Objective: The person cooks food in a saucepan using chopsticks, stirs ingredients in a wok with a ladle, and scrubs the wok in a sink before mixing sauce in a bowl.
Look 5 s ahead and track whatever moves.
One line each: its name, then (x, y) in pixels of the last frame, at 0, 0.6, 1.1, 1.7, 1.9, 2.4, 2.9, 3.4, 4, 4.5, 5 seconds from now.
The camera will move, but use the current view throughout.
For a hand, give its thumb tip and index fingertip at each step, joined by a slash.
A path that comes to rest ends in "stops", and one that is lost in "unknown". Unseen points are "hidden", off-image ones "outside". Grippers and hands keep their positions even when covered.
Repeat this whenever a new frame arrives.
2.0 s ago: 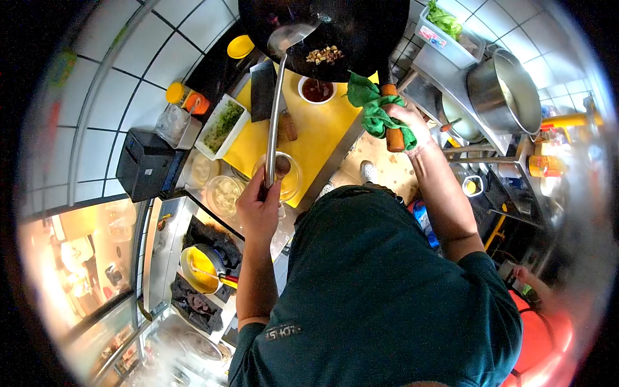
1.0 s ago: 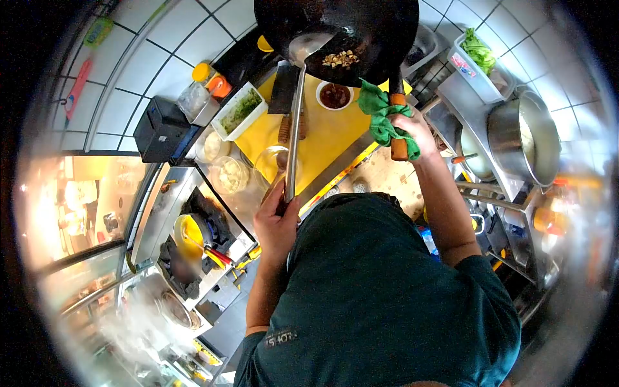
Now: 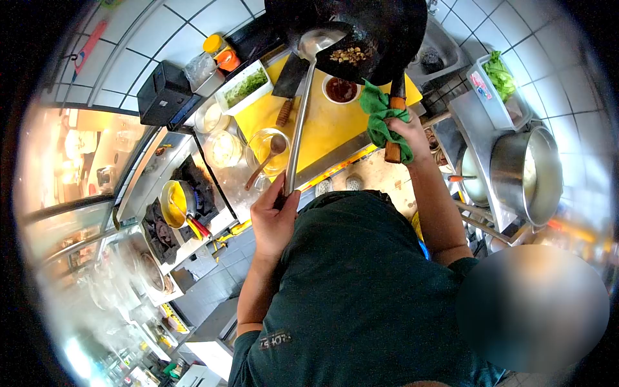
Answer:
black wok with wooden handle: (347, 34) (349, 30) (349, 29) (347, 31) (347, 31) (346, 32) (346, 33) (345, 33) (345, 34) (343, 35) (362, 21)

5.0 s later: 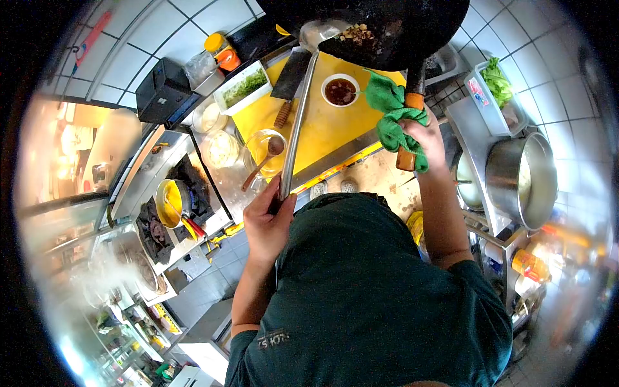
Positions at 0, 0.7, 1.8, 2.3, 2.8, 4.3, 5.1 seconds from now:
black wok with wooden handle: (369, 27) (367, 33) (349, 38) (348, 39) (363, 42) (473, 283) (465, 310)
long steel ladle: (301, 108) (304, 113) (301, 112) (292, 109) (277, 101) (429, 272) (422, 297)
green cloth: (395, 120) (392, 124) (378, 132) (369, 136) (365, 134) (417, 325) (423, 334)
left hand: (292, 199)/(281, 176) (297, 201)/(286, 179) (286, 195)/(277, 173) (270, 192)/(265, 171) (249, 185)/(246, 161) (389, 270)/(399, 262) (401, 287)/(410, 285)
right hand: (402, 125)/(396, 103) (402, 128)/(395, 107) (380, 134)/(381, 113) (374, 137)/(377, 120) (368, 139)/(373, 119) (417, 328)/(423, 321) (424, 335)/(430, 332)

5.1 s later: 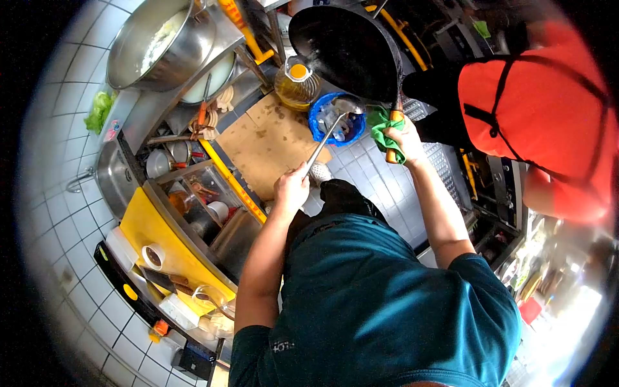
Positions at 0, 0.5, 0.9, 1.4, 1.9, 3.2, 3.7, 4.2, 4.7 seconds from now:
black wok with wooden handle: (348, 56) (308, 46) (131, 101) (75, 137) (62, 158) (112, 187) stops
long steel ladle: (327, 137) (230, 148) (121, 203) (129, 164) (123, 169) (121, 196) stops
green cloth: (385, 132) (378, 140) (218, 159) (108, 174) (87, 188) (88, 197) (134, 234) stops
left hand: (305, 178)/(305, 164) (246, 222)/(243, 210) (130, 216)/(129, 215) (125, 186)/(126, 186) (123, 197)/(124, 196) (118, 201)/(125, 198) (137, 255)/(137, 275) (158, 267)/(159, 270) (158, 270)/(162, 268)
right hand: (386, 130)/(383, 117) (367, 148)/(363, 129) (174, 194)/(168, 173) (79, 198)/(85, 192) (67, 210)/(72, 211) (74, 225)/(79, 217) (117, 240)/(113, 244) (111, 234)/(110, 234) (88, 210)/(87, 207)

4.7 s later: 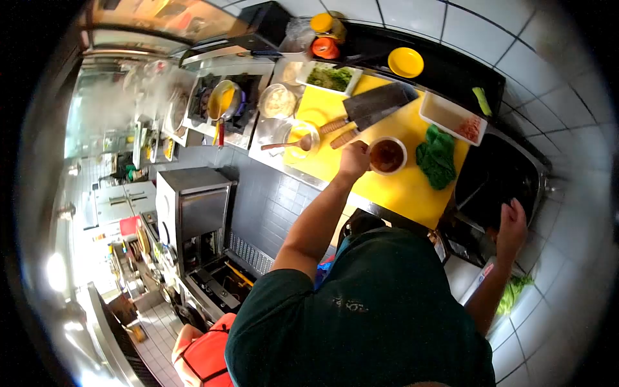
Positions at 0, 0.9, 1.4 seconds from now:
white bowl of red sauce: (387, 156) (444, 81) (460, 79)
left hand: (370, 149)/(369, 152) (428, 70)/(427, 73) (444, 70)/(433, 66)
right hand: (506, 206)/(515, 199) (514, 231)/(525, 223) (505, 242)/(515, 235)

